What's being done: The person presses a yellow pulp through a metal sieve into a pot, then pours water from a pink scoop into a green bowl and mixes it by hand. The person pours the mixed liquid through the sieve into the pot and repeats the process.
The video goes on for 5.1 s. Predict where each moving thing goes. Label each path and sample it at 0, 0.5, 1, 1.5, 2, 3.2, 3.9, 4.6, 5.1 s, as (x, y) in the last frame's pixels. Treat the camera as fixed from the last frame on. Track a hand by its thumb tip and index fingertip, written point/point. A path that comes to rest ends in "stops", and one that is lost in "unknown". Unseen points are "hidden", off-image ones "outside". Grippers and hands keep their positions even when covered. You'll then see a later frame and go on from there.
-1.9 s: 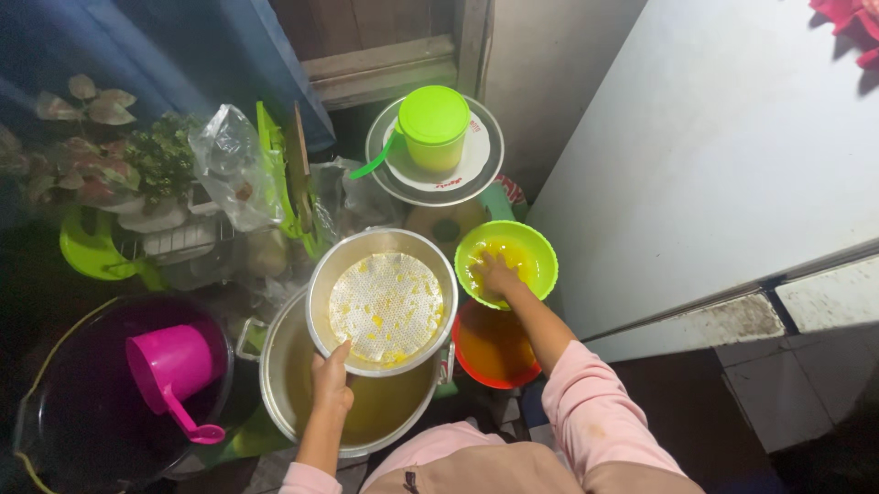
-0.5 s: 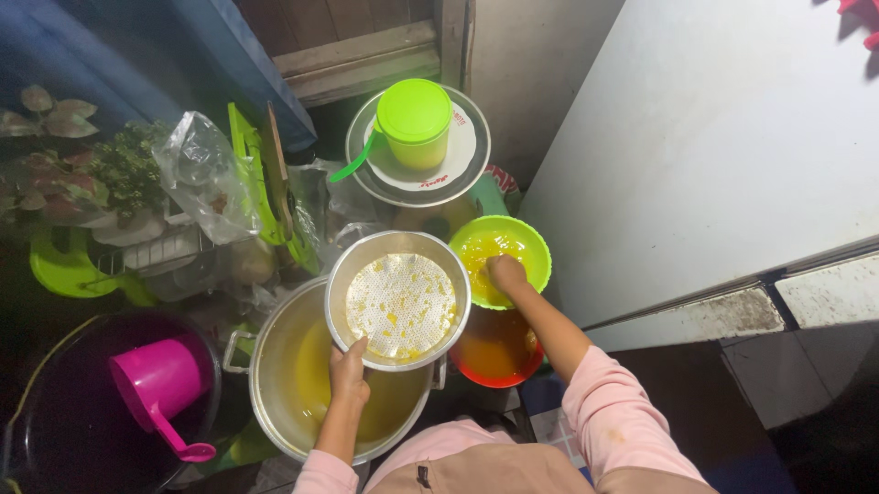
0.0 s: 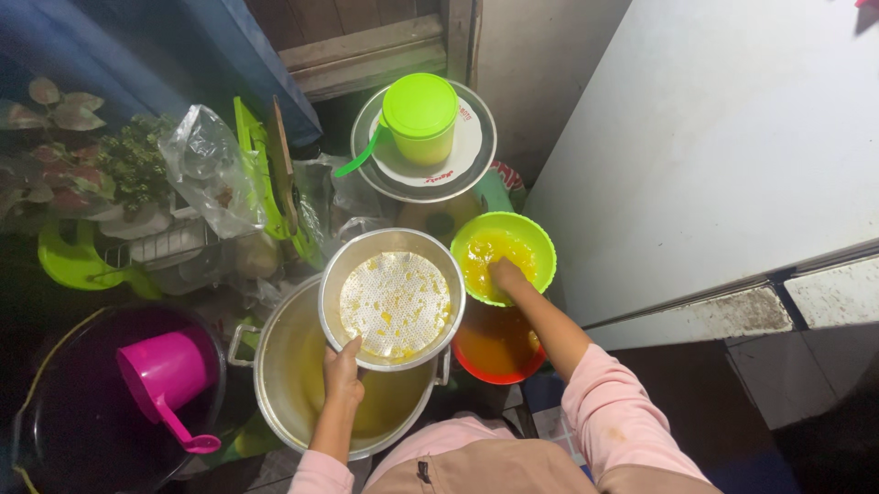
round metal sieve: (391, 299) (380, 303) (369, 306) (366, 306) (367, 306) (316, 340) (313, 353) stops
green plastic bowl: (503, 258) (503, 258) (503, 258) (503, 258) (496, 263) (508, 264) (451, 294) (432, 299) (419, 297)
left hand: (359, 339)/(347, 323) (348, 345)/(333, 330) (337, 351)/(322, 337) (334, 350)/(320, 337) (334, 347)/(324, 337) (283, 389)/(278, 378) (265, 390)/(268, 382) stops
right hand: (492, 278)/(489, 269) (487, 275)/(477, 254) (486, 266)/(480, 263) (494, 267)/(488, 264) (518, 268)/(526, 254) (535, 298)/(532, 293) (480, 333)/(481, 322) (461, 339)/(459, 322) (448, 334)/(445, 318)

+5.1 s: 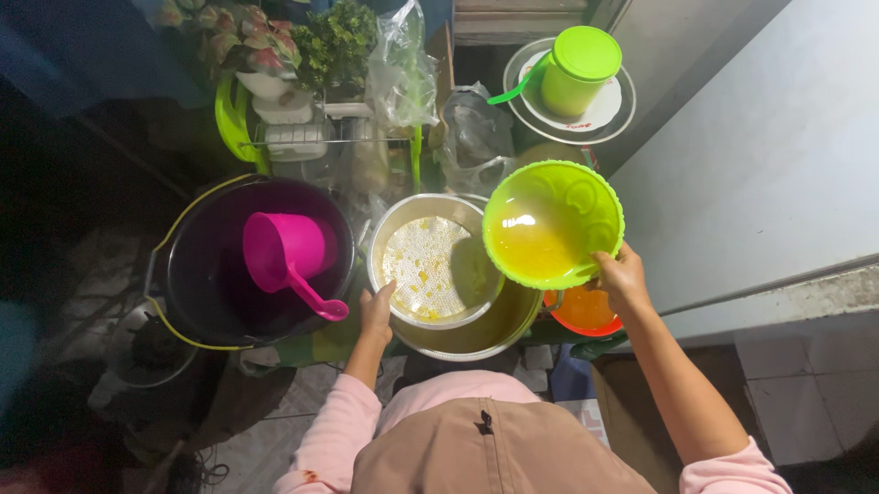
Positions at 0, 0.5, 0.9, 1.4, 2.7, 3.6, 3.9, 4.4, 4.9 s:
green plastic bowl: (554, 225) (549, 225) (548, 227) (548, 227) (540, 225) (535, 225) stops
right hand: (596, 252)/(591, 240) (591, 250)/(590, 236) (590, 250)/(588, 239) (589, 250)/(587, 237) (585, 248)/(585, 230) (581, 247)/(584, 217) stops

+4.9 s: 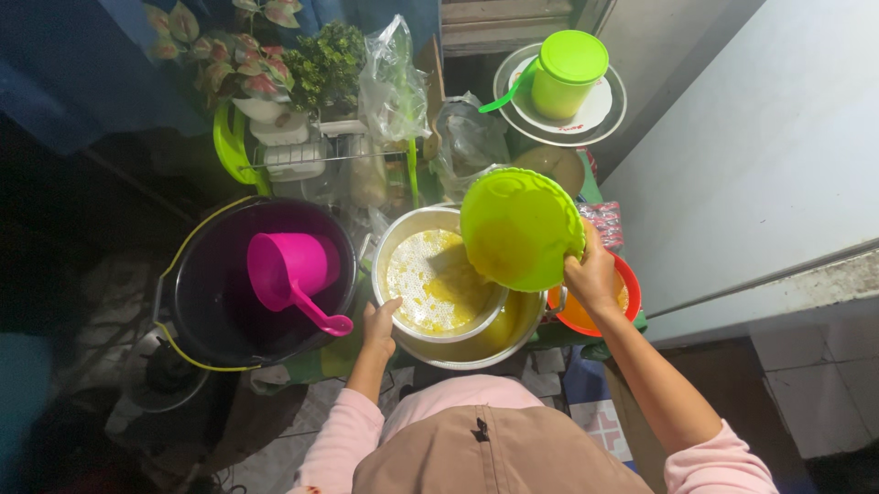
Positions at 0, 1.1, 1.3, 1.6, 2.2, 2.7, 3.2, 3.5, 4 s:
round metal sieve: (438, 274) (441, 275) (441, 275) (440, 276) (441, 281) (443, 280) (438, 273) (430, 254) (435, 251)
green plastic bowl: (522, 229) (503, 227) (500, 229) (491, 232) (477, 244) (480, 242) (515, 222) (532, 246) (523, 308)
left hand: (399, 299)/(389, 291) (399, 302)/(391, 290) (398, 302)/(391, 291) (397, 302)/(390, 291) (398, 302)/(391, 291) (398, 303)/(390, 293) (398, 302)/(390, 291) (397, 287)/(384, 278) (400, 282)/(388, 270)
right hand: (572, 251)/(574, 215) (555, 253)/(560, 212) (550, 253)/(559, 215) (539, 257)/(551, 219) (533, 268)/(528, 235) (537, 268)/(533, 232) (570, 244)/(573, 209) (581, 263)/(577, 248) (575, 305)/(568, 298)

